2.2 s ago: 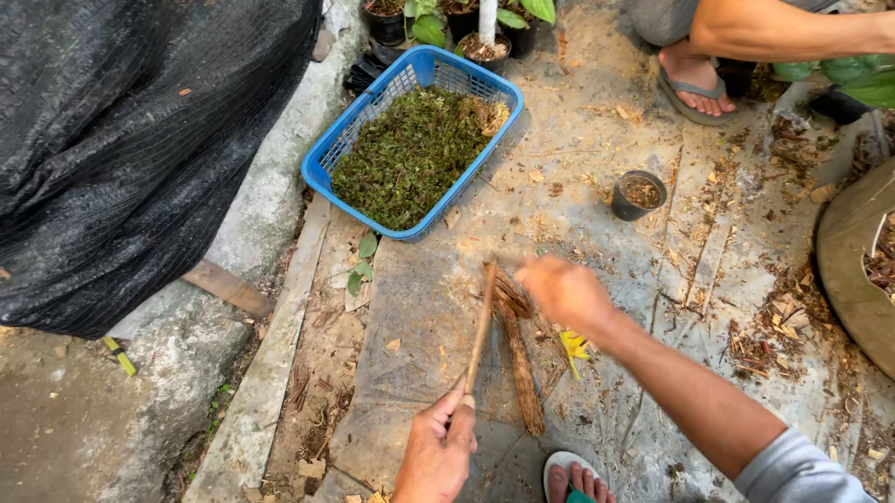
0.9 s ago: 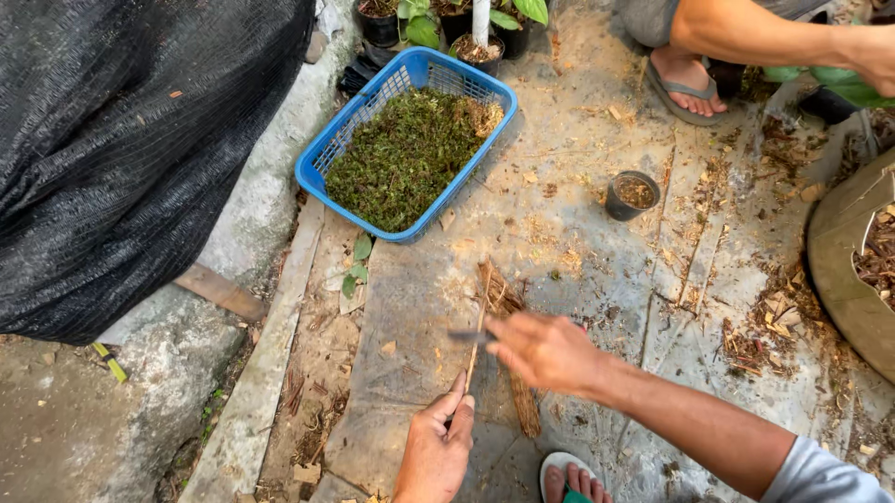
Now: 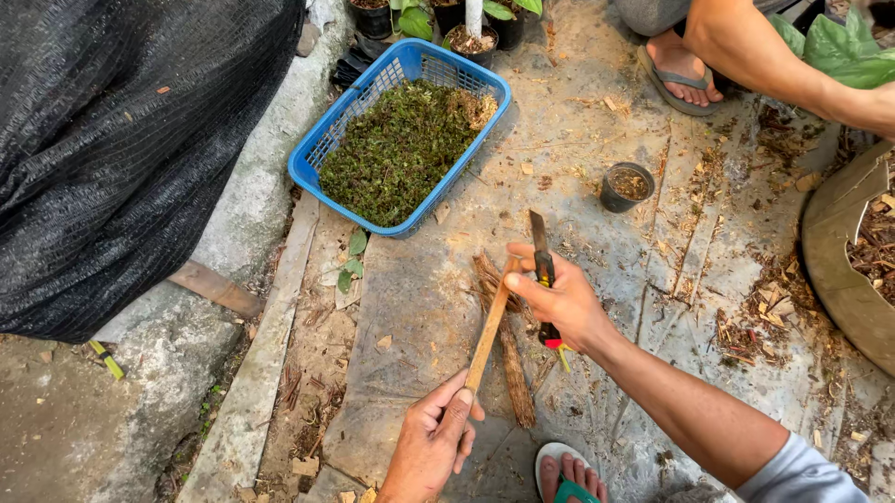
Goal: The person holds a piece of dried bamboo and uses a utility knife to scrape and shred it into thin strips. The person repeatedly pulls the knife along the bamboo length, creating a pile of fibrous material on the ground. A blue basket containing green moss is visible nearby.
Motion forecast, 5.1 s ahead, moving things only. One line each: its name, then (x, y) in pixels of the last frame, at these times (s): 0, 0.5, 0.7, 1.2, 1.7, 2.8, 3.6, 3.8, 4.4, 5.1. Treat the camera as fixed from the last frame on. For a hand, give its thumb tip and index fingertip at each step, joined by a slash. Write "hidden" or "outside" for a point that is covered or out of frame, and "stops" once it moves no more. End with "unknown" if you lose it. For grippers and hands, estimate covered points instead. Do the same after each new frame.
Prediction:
flat dried bamboo stick: (482, 349) (492, 319) (470, 328) (456, 316) (467, 329) (477, 342) (479, 342) (474, 343) (472, 333) (484, 334)
black, yellow and red utility knife: (544, 279) (557, 214) (513, 291) (486, 358) (504, 325) (537, 279) (555, 294) (509, 361) (499, 371) (531, 303)
left hand: (468, 398)/(470, 373) (471, 408)/(485, 394) (469, 400)/(474, 368) (464, 385)/(474, 372) (470, 394)/(473, 377) (476, 412)/(473, 387) (470, 414)/(474, 392) (468, 399)/(490, 407) (461, 393)/(482, 384) (468, 404)/(487, 393)
right hand: (517, 281)/(512, 261) (527, 218)/(520, 207) (509, 299)/(499, 247) (488, 357)/(480, 351) (497, 336)/(497, 328) (514, 293)/(521, 290) (535, 295)/(531, 288) (509, 371)/(509, 356) (498, 367)/(496, 353) (522, 321)/(523, 311)

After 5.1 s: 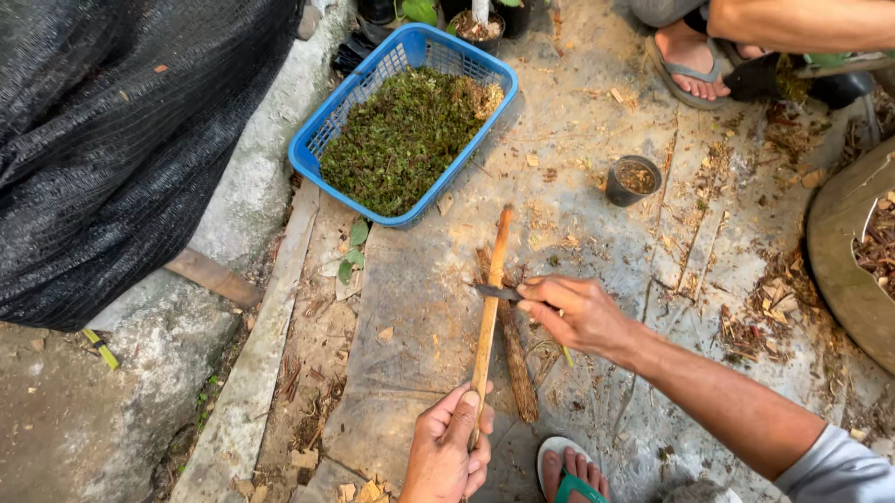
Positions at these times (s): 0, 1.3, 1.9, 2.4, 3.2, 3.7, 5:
flat dried bamboo stick: (487, 331) (494, 350) (484, 334) (498, 352) (501, 345) (502, 350) (489, 341)
black, yellow and red utility knife: (534, 300) (589, 263) (517, 359) (569, 260) (543, 352) (554, 324) (525, 355)
left hand: (472, 402)/(490, 391) (473, 422)/(493, 411) (473, 393)/(494, 385) (483, 409)/(499, 402) (483, 413)/(503, 406) (484, 417)/(503, 411) (491, 416)/(484, 384)
right hand: (526, 318)/(527, 308) (569, 258)/(566, 255) (510, 341)/(512, 335) (547, 277)/(546, 268) (537, 363)/(536, 344) (539, 324)/(538, 316) (511, 353)/(511, 344)

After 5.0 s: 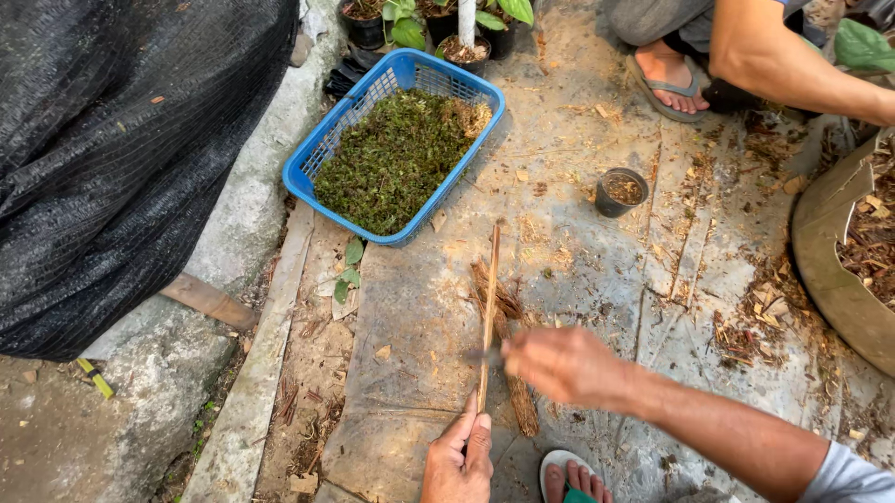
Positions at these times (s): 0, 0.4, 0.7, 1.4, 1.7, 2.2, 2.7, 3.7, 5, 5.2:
flat dried bamboo stick: (487, 345) (495, 342) (486, 335) (485, 347) (489, 353) (478, 347) (471, 329) (475, 345) (472, 356) (471, 361)
black, yellow and red utility knife: (523, 359) (529, 342) (513, 366) (548, 286) (559, 272) (567, 305) (502, 362) (522, 309) (589, 301) (573, 312)
left hand: (489, 421)/(482, 389) (490, 424)/(485, 397) (485, 412)/(481, 382) (481, 424)/(480, 396) (479, 432)/(474, 409) (479, 414)/(461, 377) (479, 397)/(461, 368) (477, 417)/(459, 380) (475, 431)/(453, 399) (473, 436)/(455, 403)
right hand: (509, 357)/(509, 348) (528, 339)/(525, 326) (512, 352)/(513, 341) (525, 299)/(525, 294) (537, 266)/(537, 267) (548, 310)/(547, 304) (497, 374)/(493, 355) (514, 319)/(510, 303) (580, 262)/(570, 281) (570, 281)/(550, 290)

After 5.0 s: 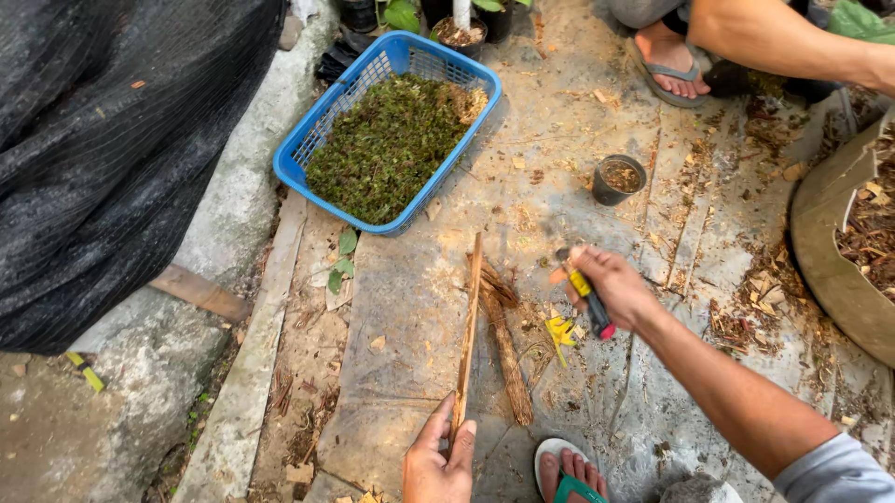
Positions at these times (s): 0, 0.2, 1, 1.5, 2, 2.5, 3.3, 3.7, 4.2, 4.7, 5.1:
flat dried bamboo stick: (467, 349) (466, 355) (464, 361) (465, 358) (465, 353) (443, 349) (446, 322) (459, 332) (437, 331) (450, 328) (471, 340)
black, yellow and red utility knife: (585, 292) (568, 303) (539, 319) (541, 322) (540, 321) (503, 345) (532, 313) (515, 341) (505, 342) (495, 362) (506, 350)
left hand: (470, 425)/(448, 393) (469, 429)/(450, 397) (470, 426)/(454, 401) (469, 427)/(453, 400) (469, 423)/(455, 397) (474, 370)/(467, 377) (448, 373)/(464, 359) (468, 386)/(478, 375) (448, 384)/(459, 363) (466, 389)/(477, 392) (490, 409)/(503, 415)
right hand: (575, 253)/(565, 272) (565, 272)/(544, 282) (541, 312)/(521, 311) (541, 321)/(519, 296) (552, 328)/(521, 304) (521, 351)/(489, 324) (533, 323)/(517, 297) (499, 353)/(509, 337) (486, 354)/(498, 340) (489, 363)/(497, 354) (500, 355)/(505, 352)

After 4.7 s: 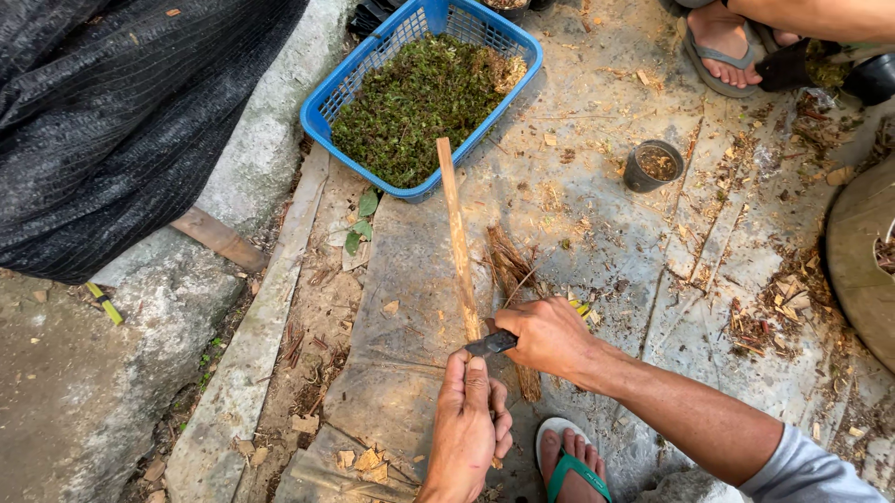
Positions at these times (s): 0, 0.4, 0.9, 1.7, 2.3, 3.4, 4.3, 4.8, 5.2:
flat dried bamboo stick: (468, 300) (487, 315) (484, 316) (506, 339) (507, 353) (491, 311) (522, 345) (491, 332) (484, 330)
black, yellow and red utility knife: (509, 338) (520, 328) (520, 333) (541, 268) (548, 251) (524, 361) (557, 249) (588, 262) (517, 363)
left hand: (479, 362)/(490, 366) (501, 384)/(514, 392) (494, 386)/(508, 395) (512, 413)/(525, 426) (508, 425)/(518, 436) (490, 377)/(506, 392) (516, 416)/(530, 438) (480, 402)/(501, 415) (482, 380)/(499, 386)
right hand: (503, 339)/(512, 331) (514, 332)/(519, 330) (520, 334)/(522, 327) (539, 269)/(543, 271) (550, 252)/(549, 259) (524, 368)/(524, 357) (557, 254)/(556, 260) (559, 268)/(584, 293) (515, 364)/(519, 360)

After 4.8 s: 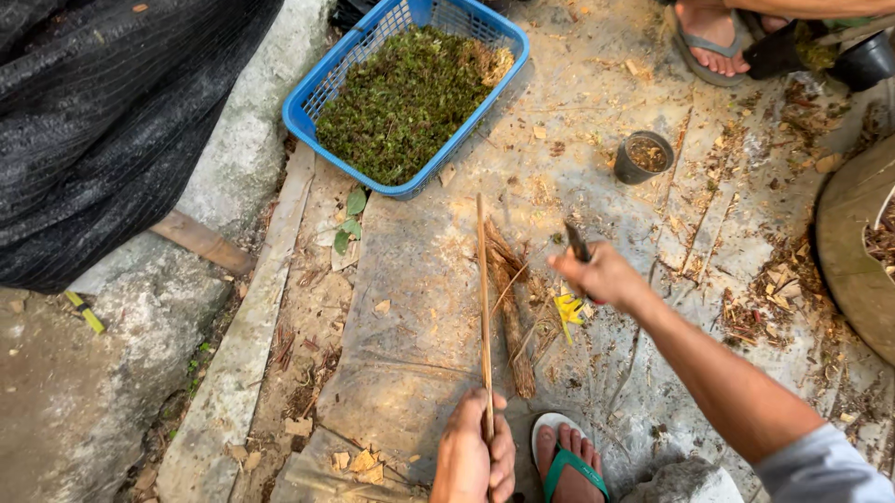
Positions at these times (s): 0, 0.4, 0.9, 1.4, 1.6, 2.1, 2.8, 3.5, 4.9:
flat dried bamboo stick: (485, 328) (478, 326) (474, 330) (518, 352) (508, 356) (477, 309) (510, 342) (485, 306) (520, 345)
black, yellow and red utility knife: (582, 256) (512, 359) (509, 340) (554, 245) (594, 218) (513, 346) (542, 259) (516, 348) (591, 211)
left hand: (476, 399)/(496, 411) (477, 377)/(494, 383) (474, 380)/(494, 387) (505, 421)/(522, 437) (490, 424)/(513, 446) (476, 367)/(496, 371) (506, 418)/(521, 422) (477, 372)/(502, 374) (504, 421)/(516, 419)
right hand: (552, 262)/(578, 287) (510, 360)/(514, 356) (509, 340)/(508, 331) (553, 245)/(559, 257) (585, 221)/(594, 228) (515, 353)/(514, 343) (543, 262)/(545, 265) (519, 353)/(520, 344) (583, 212)/(590, 218)

